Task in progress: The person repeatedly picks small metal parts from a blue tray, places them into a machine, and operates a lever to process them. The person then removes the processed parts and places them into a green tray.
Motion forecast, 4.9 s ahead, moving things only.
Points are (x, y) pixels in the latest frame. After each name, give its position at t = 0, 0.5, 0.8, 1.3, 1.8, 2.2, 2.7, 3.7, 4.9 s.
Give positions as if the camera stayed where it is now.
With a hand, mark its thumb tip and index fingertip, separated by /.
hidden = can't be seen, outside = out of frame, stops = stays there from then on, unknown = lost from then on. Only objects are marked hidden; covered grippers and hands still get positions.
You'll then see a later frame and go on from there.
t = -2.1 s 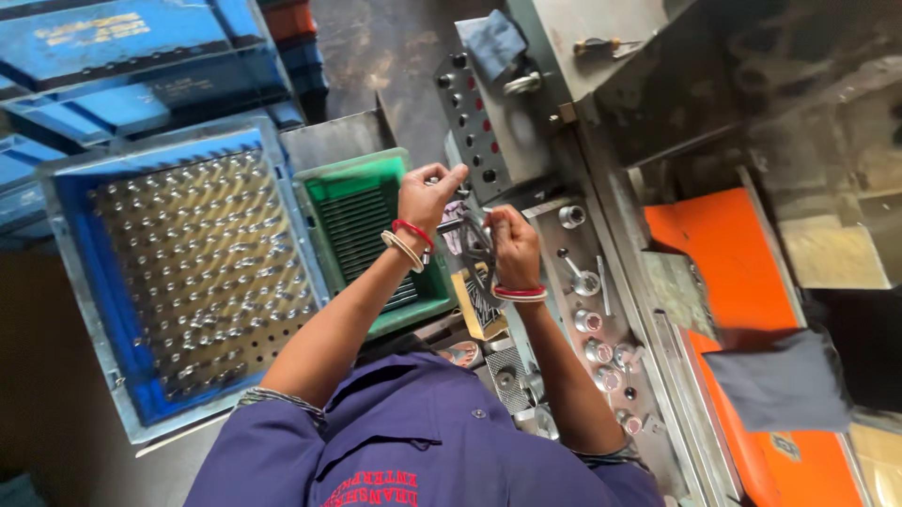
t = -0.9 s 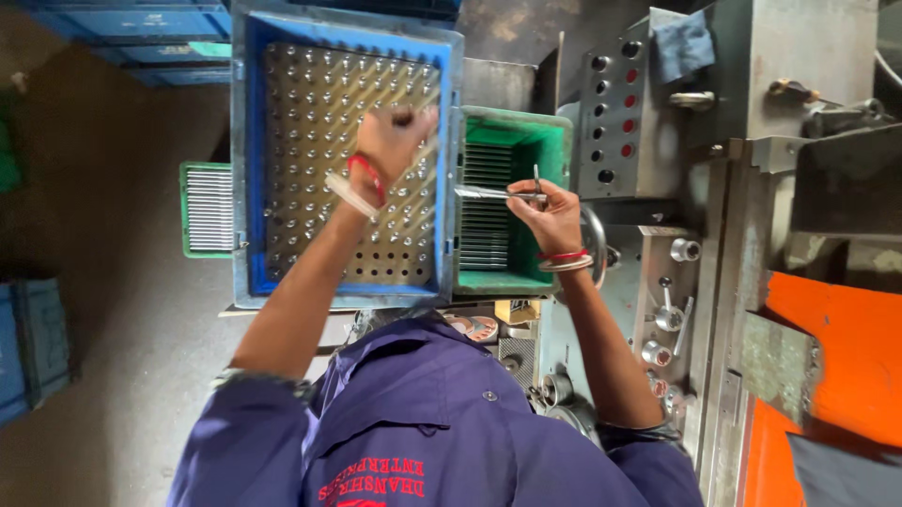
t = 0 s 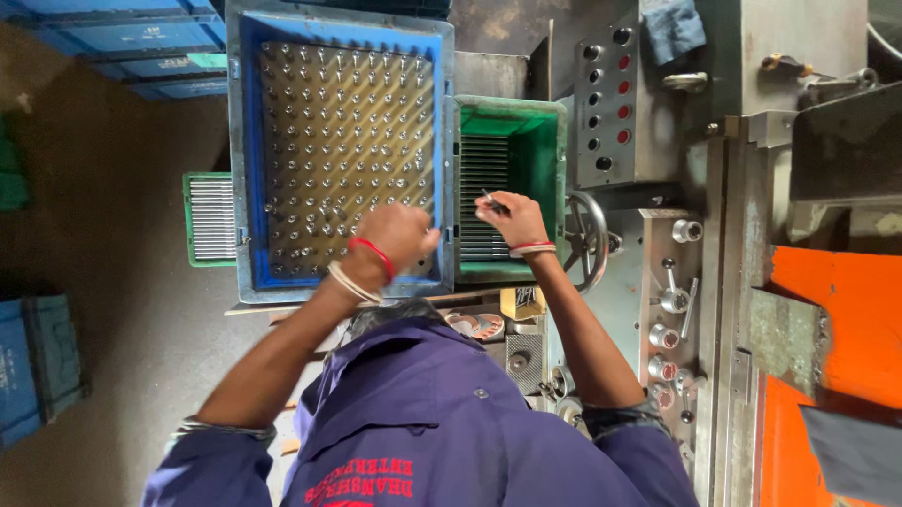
small hex key: (488, 199) (550, 231) (587, 239) (657, 253) (668, 248) (676, 262) (621, 352) (561, 452) (573, 478)
steel shaft: hidden (520, 209) (550, 228) (559, 209) (506, 262) (507, 267) (555, 273) (522, 267) (564, 218)
small metal driving dog clamp: (453, 147) (483, 173) (549, 188) (574, 222) (580, 244) (586, 254) (600, 246) (537, 235) (585, 190)
left hand: (437, 234)/(416, 239) (491, 144)/(495, 163) (551, 169)/(559, 184) (599, 217)/(574, 228) (597, 225)/(572, 243) (604, 232)/(578, 249) (634, 263)/(608, 274) (552, 220)/(555, 219) (617, 165)/(616, 168)
right hand: (477, 210)/(477, 200) (550, 242)/(556, 253) (555, 267)/(567, 266) (599, 278)/(605, 267) (596, 278)/(603, 268) (600, 288)/(609, 280) (602, 312)/(597, 344) (560, 461)/(539, 471) (571, 479)/(581, 482)

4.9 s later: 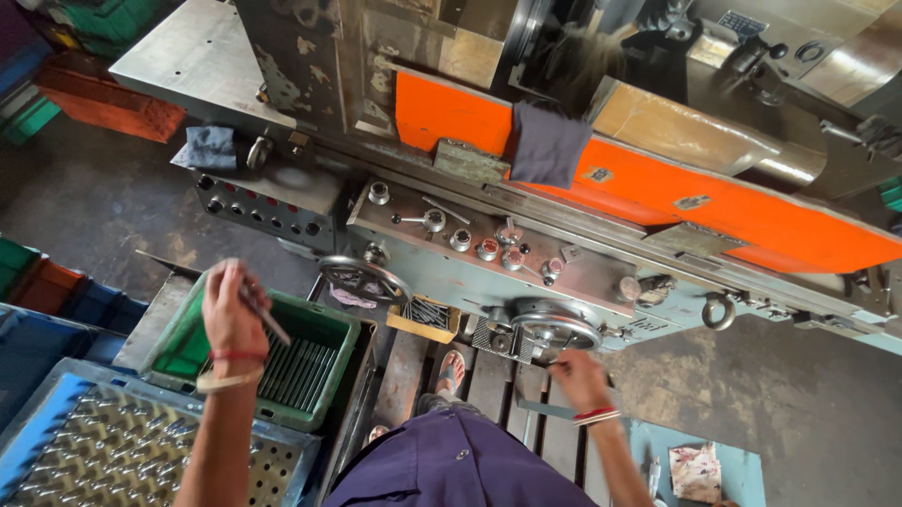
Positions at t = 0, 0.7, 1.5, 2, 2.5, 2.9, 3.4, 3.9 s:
machine lever with long handle: (846, 135) (846, 135) (832, 126) (829, 130) (830, 136) (827, 131) (826, 128) (817, 122)
steel shaft: (268, 320) outside (625, 7) (629, 13) (623, 16) (616, 16) (611, 9) (607, 18)
steel shaft: hidden hidden (611, 28) (611, 28) (612, 31) (609, 31) (607, 30) (565, 51)
left hand: (232, 265)/(237, 266) outside (607, 9)/(605, 23) (597, 14)/(601, 26) (595, 14)/(596, 37) (595, 15)/(594, 33) (578, 7)/(596, 23) (575, 19)/(579, 26)
right hand: (554, 366)/(560, 357) outside outside/(901, 145) outside outside outside outside (887, 164)/(883, 180)

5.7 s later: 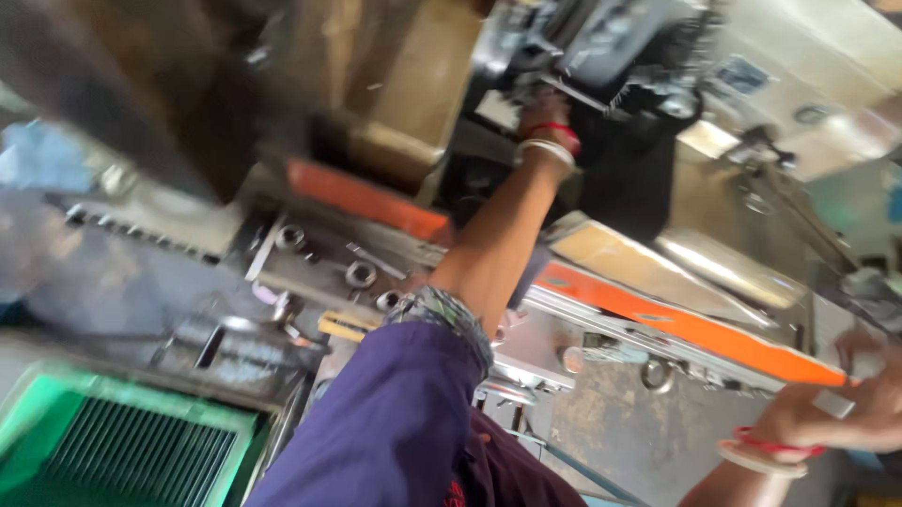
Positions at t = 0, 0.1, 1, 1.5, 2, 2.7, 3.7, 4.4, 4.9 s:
steel shaft: hidden hidden (71, 370) (3, 441) outside (124, 469) hidden hidden hidden
small metal driving dog clamp: hidden hidden (113, 354) (48, 416) outside hidden outside (51, 482) (87, 498)
left hand: (568, 67)/(573, 63) (592, 78)/(606, 58) (70, 341)/(96, 366) outside/(23, 429) outside outside outside outside/(44, 506) (92, 506)/(77, 503)
right hand: (858, 360)/(894, 365) (689, 361)/(705, 358) (155, 343)/(168, 356) (37, 428)/(75, 441) outside (101, 490)/(104, 489) (98, 483)/(97, 484) outside outside

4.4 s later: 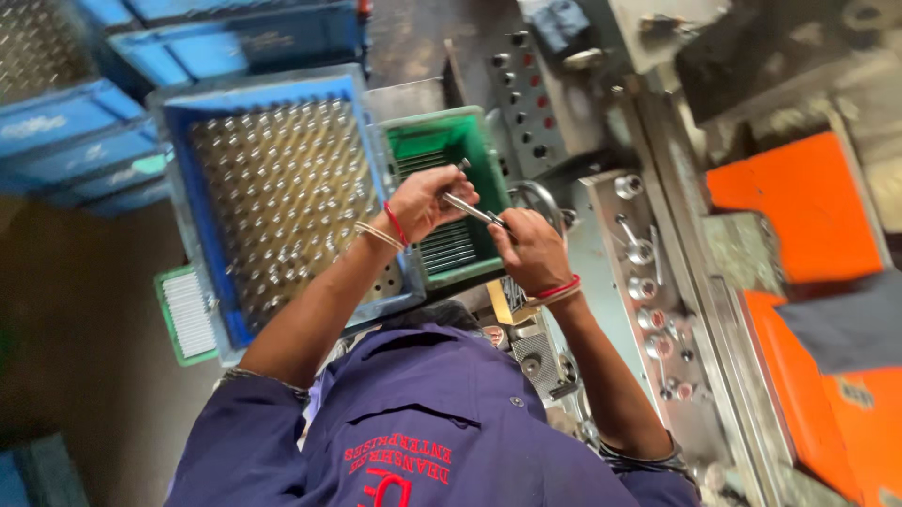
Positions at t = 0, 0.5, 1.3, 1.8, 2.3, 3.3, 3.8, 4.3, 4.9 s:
small hex key: hidden hidden (585, 217) (518, 273) (591, 337) hidden hidden hidden hidden
steel shaft: (472, 211) (505, 196) (448, 268) (500, 219) (432, 215) outside hidden hidden hidden
small metal driving dog clamp: (458, 170) (507, 194) (514, 236) (507, 218) (440, 184) hidden hidden hidden hidden
left hand: (448, 166)/(457, 177) (531, 197)/(519, 189) (525, 212)/(504, 237) (544, 222)/(531, 236) (444, 171)/(445, 176) outside outside outside outside
right hand: (494, 227)/(502, 227) (525, 246)/(526, 253) (530, 259)/(534, 243) (510, 281)/(528, 304) (587, 346)/(591, 374) unknown

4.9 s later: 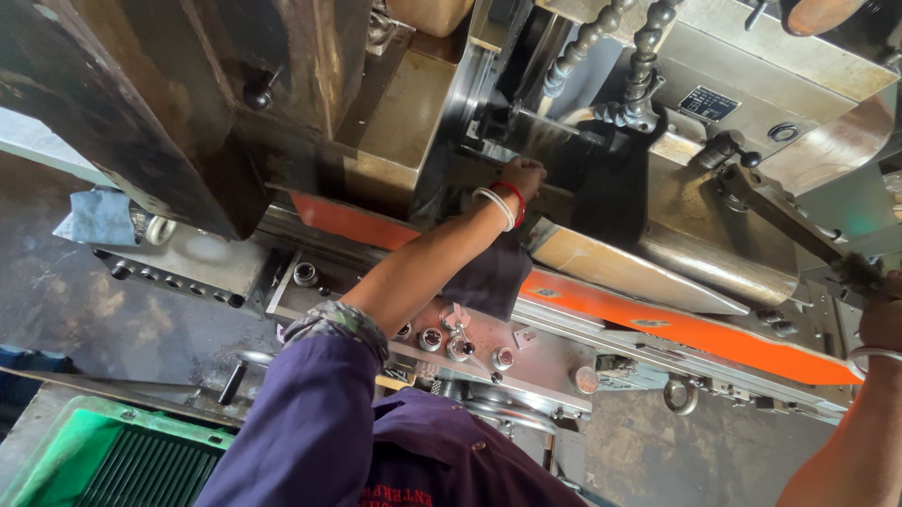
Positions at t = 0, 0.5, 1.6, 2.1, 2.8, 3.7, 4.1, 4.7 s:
steel shaft: (552, 125) (552, 125) (557, 120) (555, 120) hidden (505, 125) (423, 153) (186, 234)
steel shaft: hidden (561, 179) (549, 180) (546, 179) (550, 181) (552, 126) (551, 127) hidden
small metal driving dog clamp: hidden hidden (520, 114) (519, 112) hidden (493, 133) (426, 154) (254, 206)
left hand: (556, 159)/(554, 158) (559, 93)/(559, 110) (549, 96)/(554, 112) (530, 87)/(529, 105) (524, 125)/(533, 132) (514, 100)/(512, 100) (536, 100)/(540, 95) (279, 219)/(259, 205)
right hand: (884, 263)/(879, 268) outside/(895, 328) outside/(892, 326) (901, 294)/(898, 325) (875, 288)/(867, 316) (880, 319)/(882, 341) unknown

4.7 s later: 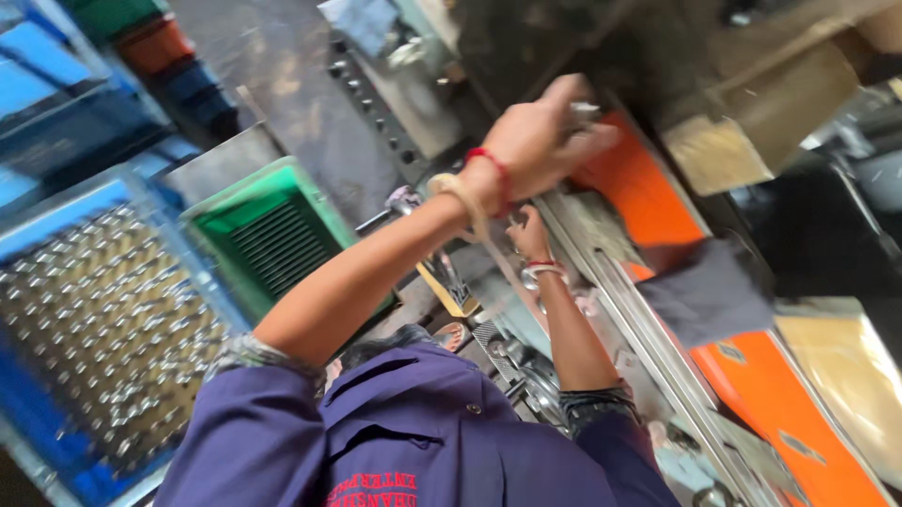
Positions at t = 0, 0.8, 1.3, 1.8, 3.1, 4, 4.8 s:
steel shaft: (584, 113) (293, 176) (268, 240) (261, 258) hidden hidden hidden
steel shaft: hidden hidden hidden hidden (205, 336) (242, 311) (244, 398)
small metal driving dog clamp: (584, 111) (308, 177) (243, 199) hidden (139, 331) (241, 308) (290, 338)
left hand: (601, 139)/(581, 111) (302, 152)/(305, 177) (220, 178)/(236, 198) (179, 328)/(179, 345) (157, 327)/(167, 339) (269, 299)/(262, 298) (289, 308)/(296, 329)
right hand: (491, 223)/(508, 193) (333, 176)/(334, 201) (271, 243)/(267, 238) (256, 265)/(256, 262) (219, 355)/(220, 341) (289, 361)/(309, 356) (296, 371)/(319, 376)

